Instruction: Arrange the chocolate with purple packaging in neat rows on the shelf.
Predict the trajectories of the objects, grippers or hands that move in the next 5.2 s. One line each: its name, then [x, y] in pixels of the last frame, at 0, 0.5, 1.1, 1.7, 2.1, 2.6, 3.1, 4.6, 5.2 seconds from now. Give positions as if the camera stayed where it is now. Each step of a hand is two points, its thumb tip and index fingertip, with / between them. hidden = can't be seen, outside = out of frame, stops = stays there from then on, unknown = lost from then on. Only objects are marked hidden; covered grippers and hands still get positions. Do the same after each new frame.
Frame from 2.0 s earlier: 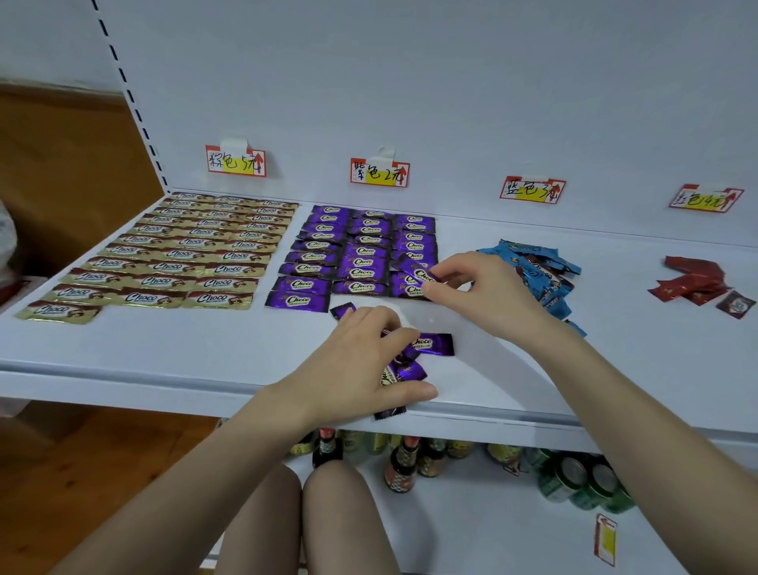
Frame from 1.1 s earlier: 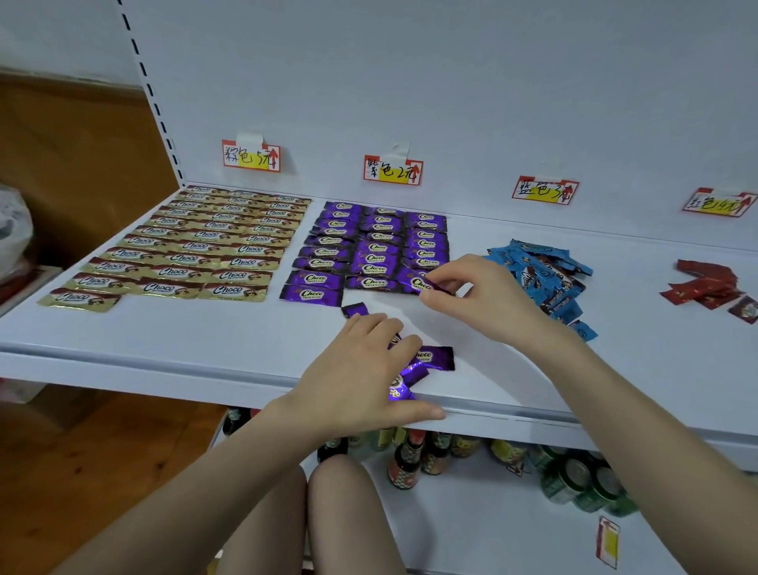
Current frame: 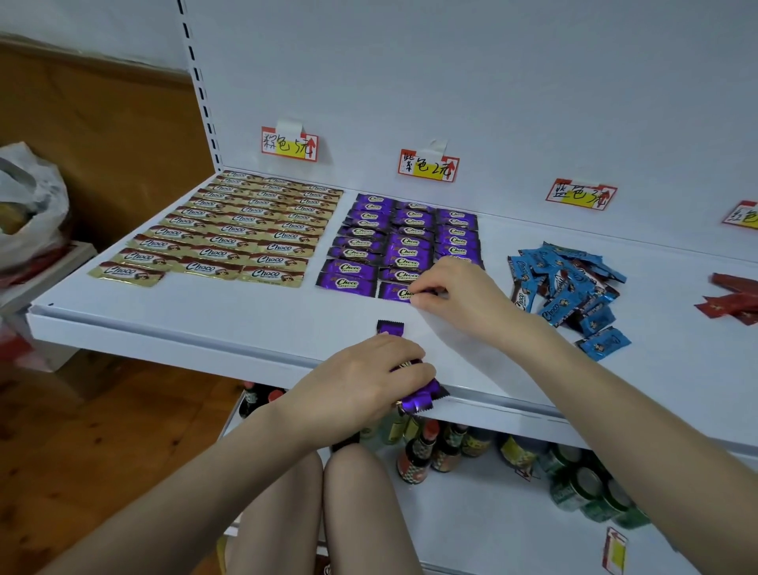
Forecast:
bunch of purple Choco packets: [412, 385] [396, 382] [361, 338] [316, 333] [366, 346] [389, 351] [395, 353] [317, 415] [254, 387]
purple Choco packet: hidden hidden hidden [406, 305] [418, 321] [475, 325] [460, 304] [469, 301] [469, 301]
purple Choco packet: hidden hidden hidden hidden hidden hidden hidden [385, 324] [323, 357]
left hand: [395, 380]/[429, 364] [384, 378]/[418, 362] [385, 322]/[392, 314] [332, 300]/[321, 277] [396, 314]/[386, 287] [403, 309]/[402, 302] [402, 316]/[408, 319] [348, 374]/[345, 363] [291, 360]/[281, 358]
right hand: [414, 291]/[417, 297] [413, 289]/[416, 295] [415, 278]/[418, 283] [421, 306]/[414, 282] [425, 332]/[424, 307] [483, 331]/[483, 333] [473, 302]/[473, 307] [377, 356]/[383, 329] [327, 365]/[315, 346]

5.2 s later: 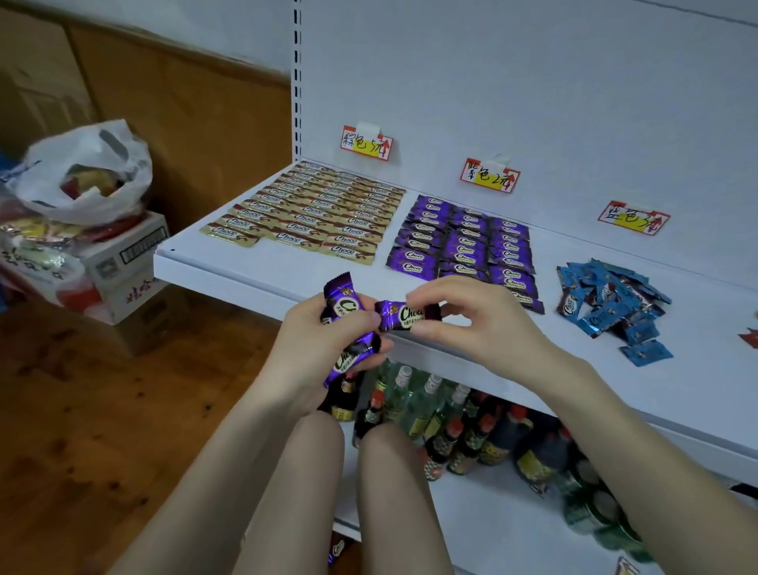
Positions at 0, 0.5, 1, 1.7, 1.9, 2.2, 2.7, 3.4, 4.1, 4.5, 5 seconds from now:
bunch of purple Choco packets: [348, 332] [344, 332] [348, 337] [355, 346] [358, 342] [372, 345] [403, 353] [406, 357] [407, 350] [421, 325] [428, 357]
purple Choco packet: [407, 315] [408, 298] [404, 282] [405, 278] stops
purple Choco packet: hidden hidden [354, 326] [366, 327] [370, 324] [391, 316] [448, 316] [465, 297] stops
purple Choco packet: hidden hidden hidden hidden hidden hidden hidden [408, 365] [410, 359] [437, 353] [483, 321]
left hand: [379, 316]/[374, 311] [363, 291]/[362, 296] [349, 281]/[364, 303] [360, 306]/[365, 312] [362, 302]/[365, 307] [387, 296]/[392, 298] [422, 307]/[429, 320] [419, 316]/[431, 330] [413, 326]/[425, 310] [415, 295]/[450, 294] [450, 313]/[454, 327]
right hand: [410, 322]/[401, 306] [414, 299]/[410, 299] [411, 285]/[409, 286] [404, 286]/[403, 275] [409, 282]/[407, 271] [390, 316]/[388, 312] [447, 328]/[441, 314] [469, 299]/[464, 303] [468, 293]/[455, 283] [425, 336]/[436, 315] [498, 297]/[502, 296]

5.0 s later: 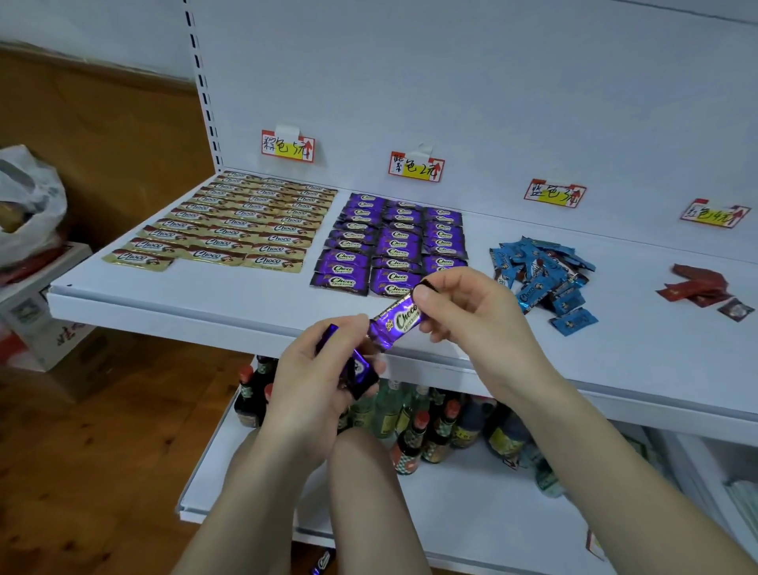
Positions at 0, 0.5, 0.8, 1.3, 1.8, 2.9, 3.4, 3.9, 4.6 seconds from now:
bunch of purple Choco packets: [351, 362] [376, 361] [381, 388] [388, 384] [382, 387] outside outside outside [204, 508]
purple Choco packet: [402, 317] [427, 341] [470, 323] [453, 301] [452, 299] hidden hidden hidden [454, 301]
purple Choco packet: [322, 562] [322, 562] [322, 562] [322, 562] [322, 562] [322, 562] [322, 562] [309, 536] [273, 461]
left hand: [367, 313]/[374, 326] [403, 330]/[403, 334] [387, 314]/[395, 347] [396, 312]/[407, 344] [386, 312]/[402, 346] [185, 542]/outside [223, 520]/[228, 538] [232, 530]/[238, 548] [221, 465]/[227, 469]
right hand: [413, 290]/[416, 289] [429, 354]/[423, 335] [473, 331]/[469, 330] [460, 300]/[456, 305] [457, 296]/[453, 299] [258, 534]/[262, 534] [299, 568]/[303, 565] outside [270, 450]/[263, 444]

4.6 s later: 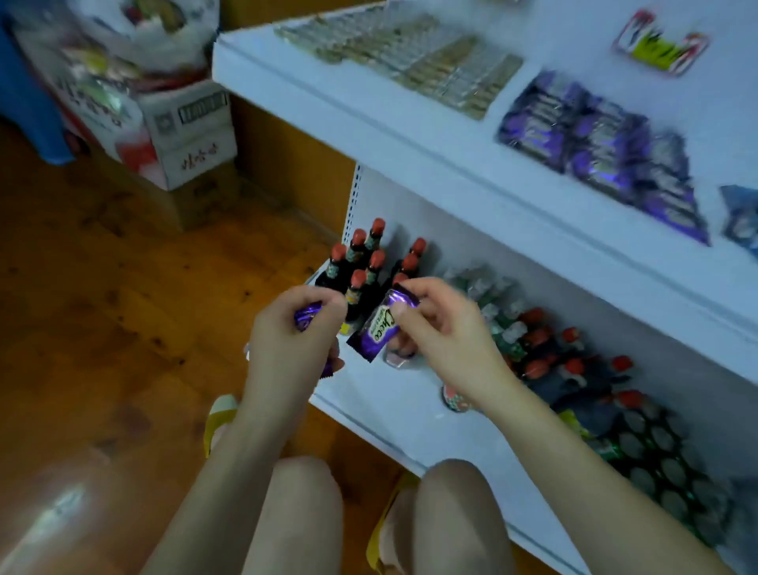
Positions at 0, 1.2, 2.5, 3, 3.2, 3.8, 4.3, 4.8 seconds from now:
bunch of purple Choco packets: [315, 332] [487, 176] [455, 133] [458, 132] [478, 121] [610, 112] [612, 167] [563, 198]
purple Choco packet: [383, 322] [559, 171] [520, 157] [523, 156] [529, 158] stops
purple Choco packet: hidden hidden hidden hidden hidden [674, 119] [695, 125] [660, 173]
left hand: [339, 299]/[348, 303] [535, 89]/[533, 125] [469, 83]/[486, 70] [473, 77]/[487, 65] [491, 57]/[511, 49] [643, 87]/[679, 55] [662, 73]/[664, 91] [615, 133]/[630, 136]
right hand: [393, 306]/[388, 296] [569, 172]/[557, 164] [529, 152]/[516, 162] [530, 153]/[519, 167] [579, 114]/[558, 121] [648, 149]/[673, 144] [682, 166]/[708, 159] [642, 188]/[665, 171]

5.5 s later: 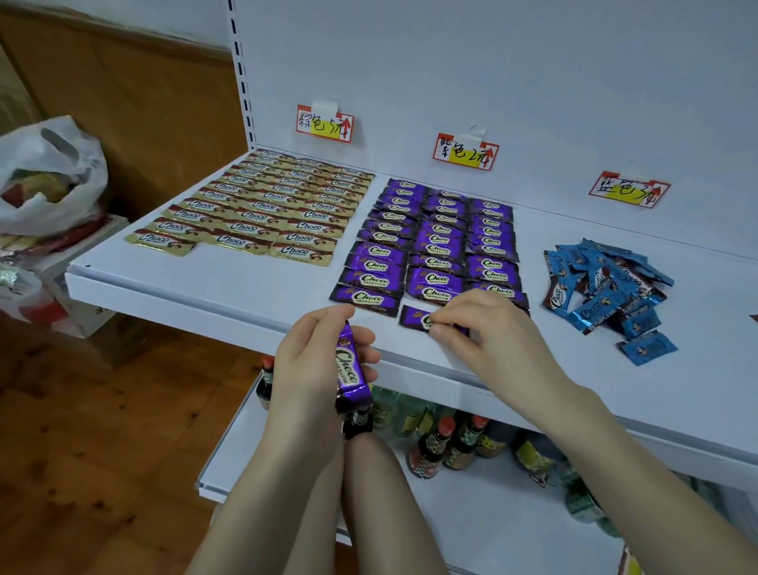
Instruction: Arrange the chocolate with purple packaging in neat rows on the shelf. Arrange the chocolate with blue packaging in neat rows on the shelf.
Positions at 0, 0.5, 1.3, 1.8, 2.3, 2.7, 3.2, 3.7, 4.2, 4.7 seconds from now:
purple Choco packet: [348, 370] [347, 366] [416, 308] [494, 343] [502, 342] [502, 330] stops
left hand: [348, 304]/[360, 305] [346, 302]/[360, 303] [386, 257]/[416, 244] [460, 306]/[479, 315] [461, 353]/[449, 351] [461, 354]/[449, 350] [461, 355]/[450, 349] [469, 352]/[457, 346] [646, 356]/[610, 316] [670, 330]/[610, 251]
right hand: [430, 326]/[424, 320] [432, 316]/[426, 311] [420, 321]/[423, 308] [496, 363]/[487, 339] [510, 348]/[503, 340] [506, 332]/[500, 323] [507, 328]/[502, 315] [546, 312]/[540, 309] [702, 322]/[684, 308] [621, 256]/[609, 259]

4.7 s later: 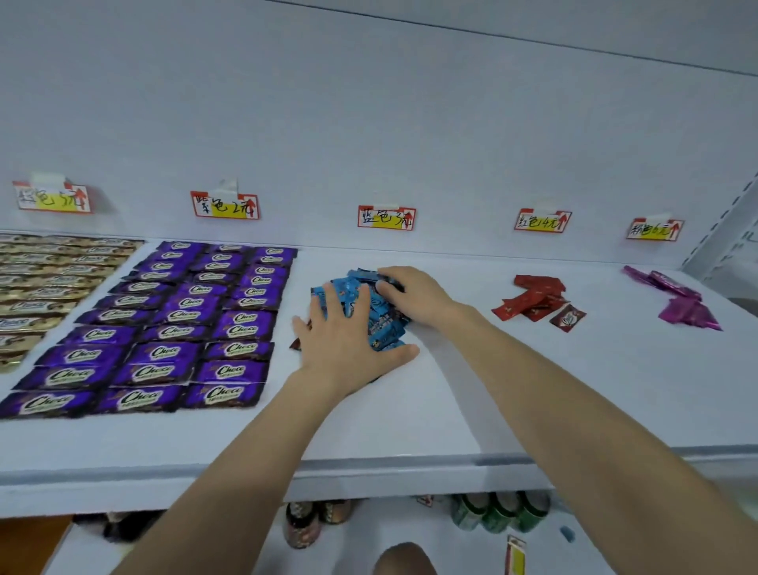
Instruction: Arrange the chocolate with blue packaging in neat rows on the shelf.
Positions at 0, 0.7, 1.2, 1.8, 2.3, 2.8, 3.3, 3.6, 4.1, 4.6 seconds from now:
pile of blue Choco packets: [367, 308] [403, 320] [416, 350] stops
bunch of blue Choco packets: hidden hidden [340, 295] [352, 303] [368, 311] [343, 278] [334, 290] [322, 298] [314, 298] [314, 300]
blue Choco packet: hidden [420, 292] [364, 259] [410, 276] [431, 298] [398, 258] [379, 279] [354, 264] [333, 254] [333, 253]
left hand: [412, 344]/[361, 279] [406, 339]/[390, 312] [358, 289]/[342, 284] [370, 284]/[362, 286] [391, 277]/[385, 284] [362, 248]/[356, 257] [349, 261]/[346, 272] [337, 268]/[333, 280] [327, 268]/[322, 280] [327, 270]/[325, 281]
right hand: [376, 281]/[376, 284] [428, 294]/[439, 319] [373, 260]/[376, 278] [426, 276]/[417, 286] [438, 294]/[429, 279] [396, 243]/[391, 233] [381, 273]/[377, 264] [357, 270]/[358, 275] [340, 261]/[338, 261] [339, 261]/[335, 257]

